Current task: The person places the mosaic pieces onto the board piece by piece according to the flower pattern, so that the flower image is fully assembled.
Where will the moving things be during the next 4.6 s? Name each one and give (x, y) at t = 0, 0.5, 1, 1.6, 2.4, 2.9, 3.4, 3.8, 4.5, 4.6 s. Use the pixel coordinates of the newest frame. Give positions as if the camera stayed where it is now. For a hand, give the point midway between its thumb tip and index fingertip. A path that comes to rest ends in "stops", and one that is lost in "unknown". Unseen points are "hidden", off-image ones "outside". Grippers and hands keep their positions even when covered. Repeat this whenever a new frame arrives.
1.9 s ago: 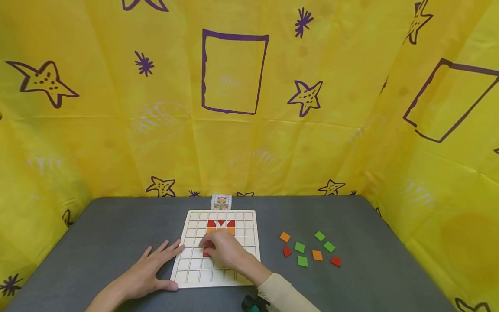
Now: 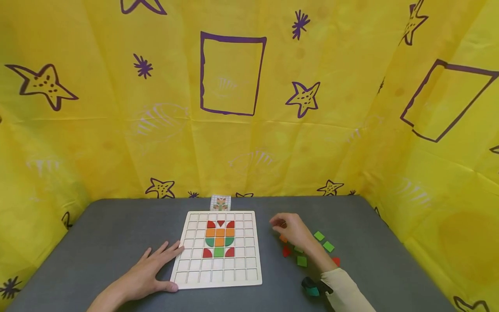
green square mosaic piece: (319, 236) (319, 236) (319, 236) (317, 235) (300, 230) (286, 229) (274, 234) (264, 237) (243, 247) (241, 247)
right hand: (269, 228) (300, 229) (316, 233) (313, 234) (296, 228) (283, 228) (270, 232) (259, 236) (237, 245) (235, 246)

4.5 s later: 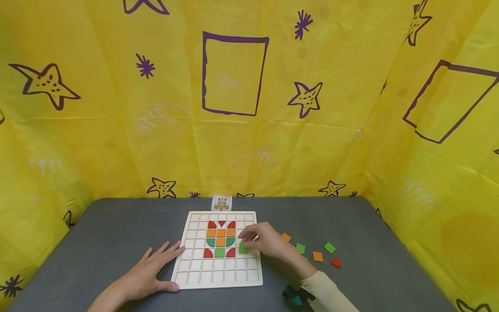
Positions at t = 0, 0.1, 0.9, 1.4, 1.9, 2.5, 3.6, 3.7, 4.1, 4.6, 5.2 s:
green square mosaic piece: (330, 248) (330, 248) (330, 248) (330, 248) (330, 248) hidden (332, 248) (331, 248) (328, 247) (317, 242) (300, 237)
right hand: (238, 245) (236, 247) (235, 252) (236, 249) (263, 238) (304, 239) (326, 250) (326, 249) (324, 245) (314, 239) (297, 233)

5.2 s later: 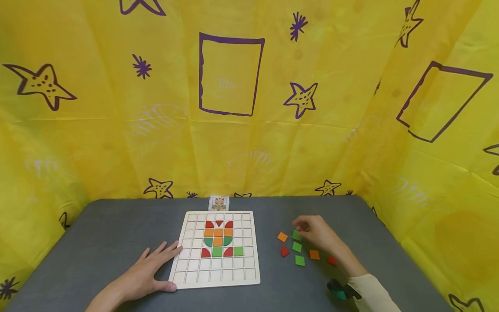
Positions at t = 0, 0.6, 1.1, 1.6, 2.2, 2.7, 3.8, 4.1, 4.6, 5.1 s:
green square mosaic piece: (296, 235) (280, 234) (265, 235) (248, 237) (234, 242) (220, 245) (195, 249) (195, 250) stops
right hand: (294, 232) (277, 232) (261, 234) (243, 235) (227, 240) (213, 245) (188, 247) (188, 249) (187, 250) (200, 243)

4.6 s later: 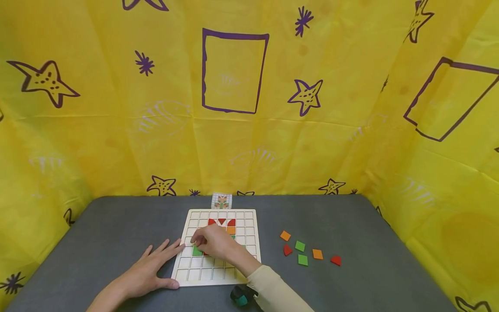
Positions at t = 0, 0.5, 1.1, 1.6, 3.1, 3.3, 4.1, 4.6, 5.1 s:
green square mosaic piece: (299, 246) (299, 246) (299, 246) hidden (299, 246) (299, 245) (277, 240) (254, 245) (238, 251)
right hand: (190, 248) (202, 242) (242, 231) (269, 231) (295, 245) (294, 243) (271, 238) (250, 243) (232, 249)

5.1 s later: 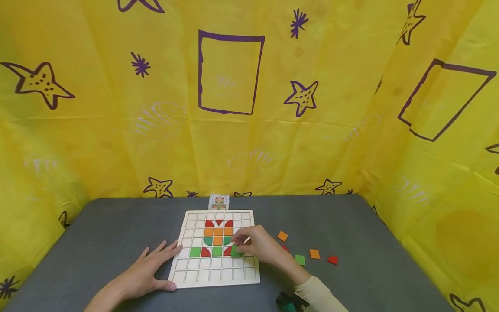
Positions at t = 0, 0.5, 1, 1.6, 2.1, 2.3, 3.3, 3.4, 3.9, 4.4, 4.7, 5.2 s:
green square mosaic piece: (235, 251) (219, 258) (216, 261) stops
orange square mosaic piece: (282, 236) (282, 236) (282, 236) (282, 236) (282, 236) (282, 236) (282, 236) (282, 235) (276, 235) (259, 242) (252, 246) (241, 251)
right hand: (229, 250) (212, 257) (209, 260) (209, 263) (223, 252) (231, 247) (278, 237) (278, 238) (272, 233) (255, 240) (247, 244) (236, 249)

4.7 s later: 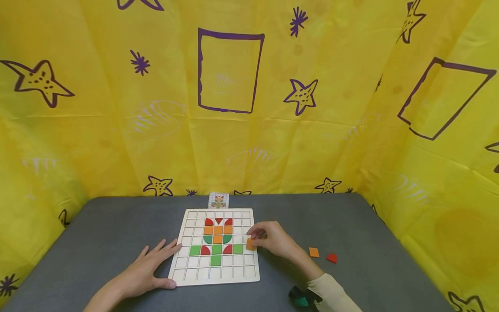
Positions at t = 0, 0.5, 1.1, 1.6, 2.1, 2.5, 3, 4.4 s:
orange square mosaic piece: (251, 244) (241, 249) (228, 256) (227, 259) stops
right hand: (246, 242) (235, 248) (222, 254) (221, 259) (222, 259) (222, 259) (250, 245) (311, 255)

